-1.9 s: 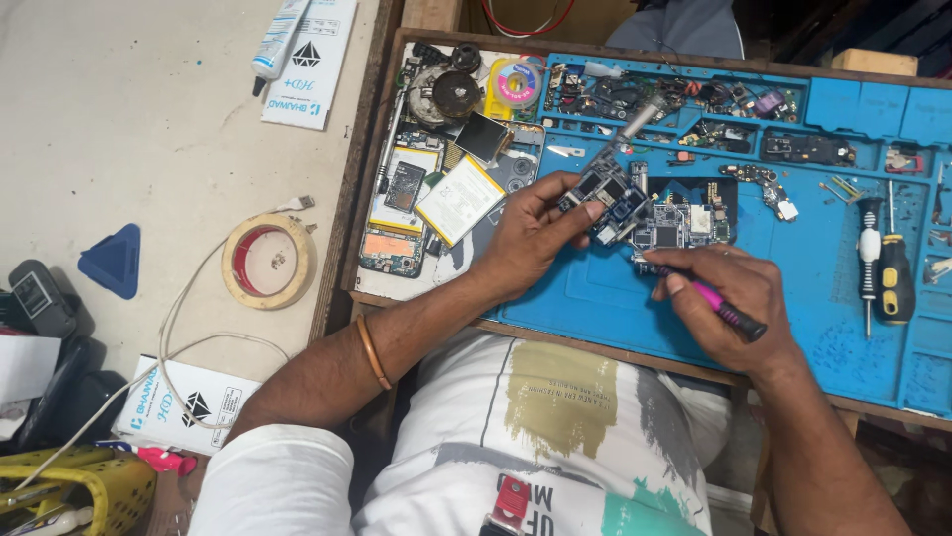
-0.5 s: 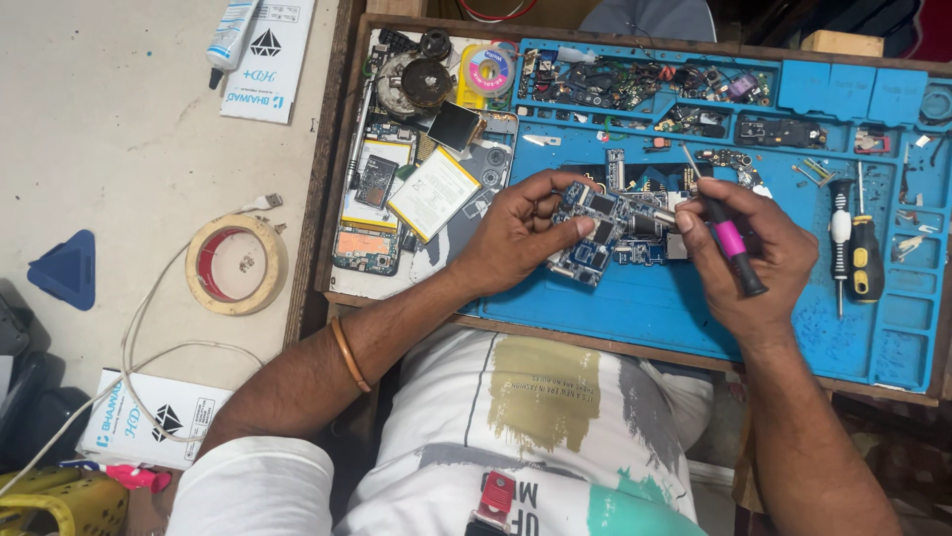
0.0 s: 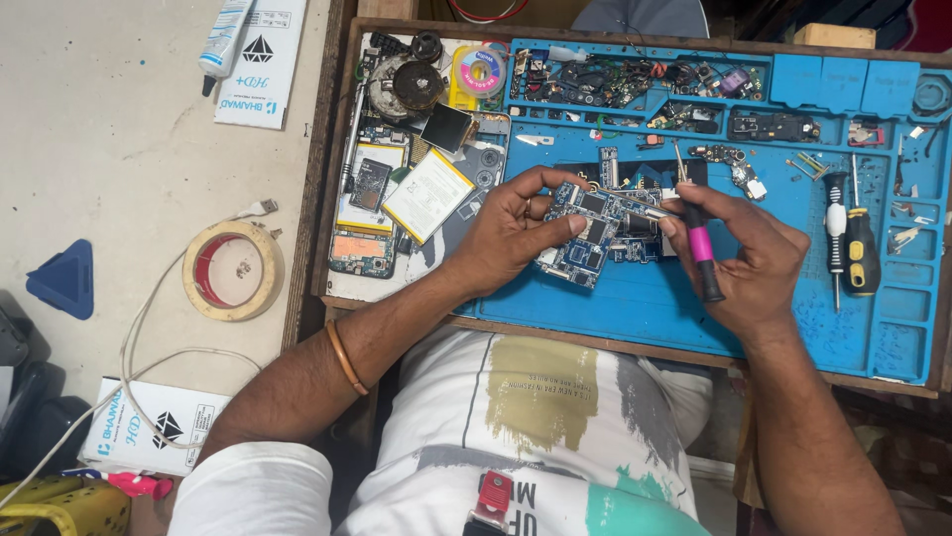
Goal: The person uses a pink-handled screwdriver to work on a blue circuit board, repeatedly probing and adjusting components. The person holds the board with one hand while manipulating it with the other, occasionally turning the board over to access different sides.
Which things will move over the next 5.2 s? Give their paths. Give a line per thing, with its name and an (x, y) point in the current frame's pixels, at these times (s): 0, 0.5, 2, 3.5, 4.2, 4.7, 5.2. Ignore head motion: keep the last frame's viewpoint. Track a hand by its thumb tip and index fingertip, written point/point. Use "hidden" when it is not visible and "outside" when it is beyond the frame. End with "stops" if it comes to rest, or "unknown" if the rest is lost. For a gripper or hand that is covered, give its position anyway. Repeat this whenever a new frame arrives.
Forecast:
blue circuit board: (586, 234) (588, 242) (589, 245) (584, 232) (586, 232) (588, 230) (608, 221)
pink-handled screwdriver: (699, 243) (695, 244) (724, 230) (749, 241) (713, 256) stops
left hand: (578, 226)/(584, 189) (583, 238)/(593, 195) (582, 243)/(583, 205) (576, 221)/(562, 194) (576, 222)/(564, 195) (582, 239)/(571, 208) (577, 226)/(584, 180)
right hand: (665, 221)/(685, 182) (666, 219)/(680, 188) (682, 209)/(704, 173) (699, 206)/(696, 200) (674, 217)/(676, 210) (670, 226)/(674, 221) (668, 226)/(673, 213)

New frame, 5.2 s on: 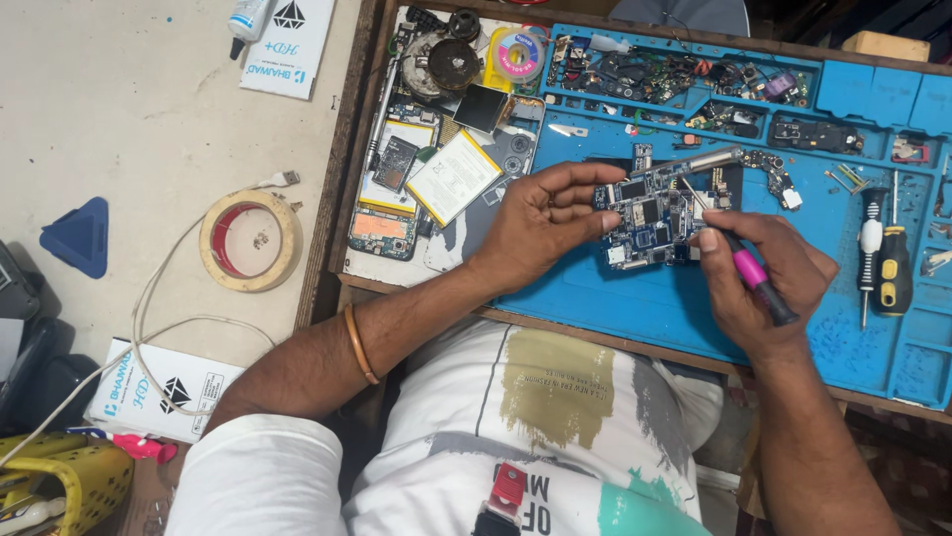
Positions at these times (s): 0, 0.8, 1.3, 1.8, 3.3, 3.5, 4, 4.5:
blue circuit board: (643, 219) (676, 229) (674, 231) (661, 251) (629, 169) (638, 173) (646, 206) (641, 212)
pink-handled screwdriver: (748, 268) (770, 218) (763, 223) (749, 232) (702, 278) (731, 275) (789, 240) (762, 240)
left hand: (610, 223)/(621, 176) (617, 254)/(637, 233) (619, 260)/(630, 240) (623, 236)/(632, 219) (586, 181)/(586, 168) (589, 185)/(590, 172) (600, 201)/(606, 186) (600, 200)/(612, 184)
right hand: (706, 228)/(712, 215) (716, 210)/(736, 178) (707, 216)/(720, 186) (715, 217)/(719, 192) (663, 249)/(658, 231) (689, 249)/(681, 232) (754, 215)/(750, 198) (696, 233)/(709, 208)

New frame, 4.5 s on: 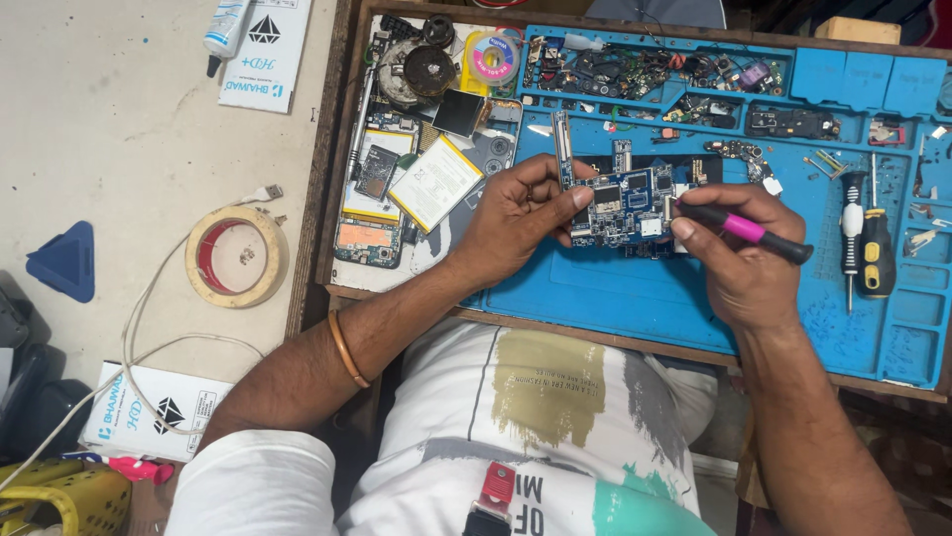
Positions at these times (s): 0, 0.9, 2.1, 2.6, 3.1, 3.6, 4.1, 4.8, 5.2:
blue circuit board: (622, 207) (624, 209) (611, 213) (601, 219) (611, 213) (610, 213) (608, 213) (616, 210) (618, 211)
pink-handled screwdriver: (742, 229) (742, 230) (718, 246) (710, 256) (722, 253) (721, 251) (720, 249) (736, 246) (740, 250)
left hand: (580, 196)/(592, 180) (587, 207)/(598, 185) (584, 207)/(589, 191) (586, 209)/(589, 196) (595, 224)/(599, 194) (594, 225)/(599, 196) (591, 219)/(593, 189) (555, 163)/(567, 123) (556, 164)/(569, 130)
right hand: (677, 225)/(689, 200) (672, 228)/(687, 202) (647, 244)/(663, 220) (642, 252)/(658, 229) (653, 238)/(673, 220) (651, 239)/(671, 219) (651, 240)/(669, 219) (664, 230)/(682, 219) (667, 228)/(687, 218)

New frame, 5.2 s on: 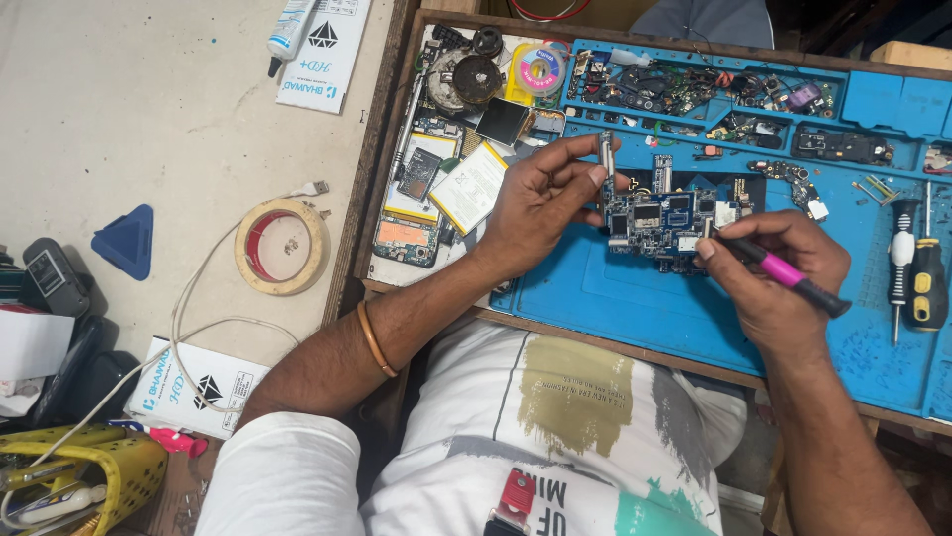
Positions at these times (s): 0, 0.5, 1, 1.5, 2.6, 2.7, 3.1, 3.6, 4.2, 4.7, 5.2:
blue circuit board: (656, 225) (651, 228) (653, 226) (658, 234) (689, 210) (688, 209) (688, 210) (658, 222) (638, 194) (635, 197) (668, 241)
pink-handled screwdriver: (781, 271) (763, 290) (780, 268) (789, 258) (819, 260) (816, 260) (816, 257) (795, 264) (783, 290) (807, 293) (780, 262)
left hand: (597, 176)/(611, 144) (597, 176)/(610, 146) (597, 175)/(611, 150) (605, 182)/(615, 155) (631, 241)/(640, 221) (629, 237)/(638, 219) (627, 224)/(626, 188) (624, 210)/(635, 195) (608, 184)/(620, 174) (604, 180)/(609, 174) (642, 225)/(660, 191)
right hand: (705, 245)/(726, 236) (694, 254)/(715, 250) (708, 246)/(727, 233) (720, 246)/(736, 228) (747, 225)/(769, 219) (744, 226)/(767, 221) (745, 227)/(767, 218) (732, 240)/(745, 227) (733, 248)/(743, 228) (753, 246)/(753, 240) (716, 238)/(728, 212)

